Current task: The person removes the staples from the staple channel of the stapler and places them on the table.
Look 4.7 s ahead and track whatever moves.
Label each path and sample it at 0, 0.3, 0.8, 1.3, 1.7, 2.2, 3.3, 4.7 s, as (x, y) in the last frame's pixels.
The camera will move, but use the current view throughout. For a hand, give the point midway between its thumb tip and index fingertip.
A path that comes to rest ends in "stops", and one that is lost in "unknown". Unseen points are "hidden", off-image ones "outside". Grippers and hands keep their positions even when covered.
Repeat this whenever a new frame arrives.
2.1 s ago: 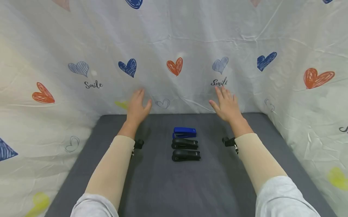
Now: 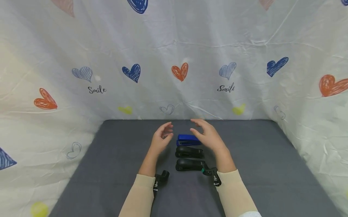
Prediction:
left hand: (170, 128) (172, 131) (175, 136) (177, 142) stops
right hand: (189, 125) (186, 130) (186, 136) (188, 137) (188, 138) (189, 137) (197, 132) (209, 137)

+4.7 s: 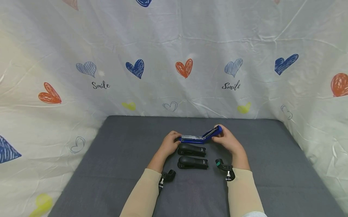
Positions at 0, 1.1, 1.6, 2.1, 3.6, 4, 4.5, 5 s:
right hand: (212, 135) (217, 139) (216, 139) (215, 133) (195, 138) (195, 139) (195, 139) (192, 136)

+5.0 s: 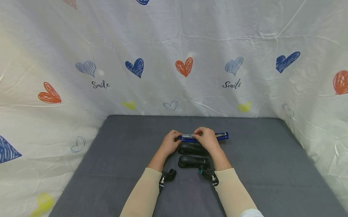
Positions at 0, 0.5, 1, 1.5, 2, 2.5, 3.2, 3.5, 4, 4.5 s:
short strip of silver staples: (191, 136) (191, 136) (193, 134) (197, 131) (204, 128) (213, 126) (228, 125) (232, 128) (235, 133) (233, 140)
right hand: (192, 135) (191, 134) (193, 133) (198, 131) (206, 128) (215, 125) (231, 125) (235, 128) (238, 133) (236, 140)

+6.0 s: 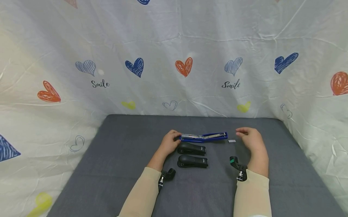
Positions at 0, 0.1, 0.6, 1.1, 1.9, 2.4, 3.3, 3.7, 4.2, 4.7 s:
blue stapler: (196, 139) (196, 139) (196, 139) (195, 139) (195, 139) (192, 139) (187, 139) (187, 139) stops
right hand: (236, 132) (235, 131) (229, 126) (221, 125) (197, 130) (191, 133) (188, 138) (188, 137) (185, 135) (184, 134)

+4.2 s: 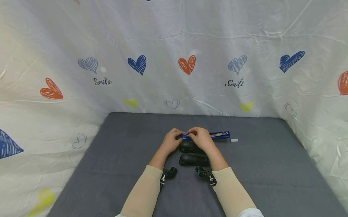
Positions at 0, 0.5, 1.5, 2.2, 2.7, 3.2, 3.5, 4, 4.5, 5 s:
blue stapler: (188, 138) (186, 138) (188, 138) (194, 138) (197, 138) stops
longer strip of silver staples: (186, 133) (186, 133) (187, 132) (189, 127) (197, 123) (204, 121) (211, 119) (222, 118) (236, 119) (246, 125)
right hand: (187, 133) (186, 132) (186, 130) (190, 127) (199, 124) (206, 120) (212, 119) (225, 118) (239, 119) (250, 124)

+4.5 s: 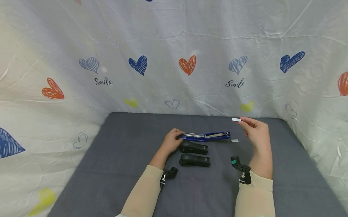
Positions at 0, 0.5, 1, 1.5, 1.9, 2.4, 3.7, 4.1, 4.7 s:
blue stapler: (197, 137) (197, 137) (198, 137) (198, 137) (198, 137) (198, 137) (198, 137) (198, 137) (209, 136)
longer strip of silver staples: (236, 119) (246, 125) (248, 131) (246, 137) (245, 139) (244, 140) hidden (246, 140) (246, 140)
right hand: (240, 119) (250, 125) (253, 131) (250, 136) (249, 138) (249, 139) (222, 123) (204, 129) (182, 145)

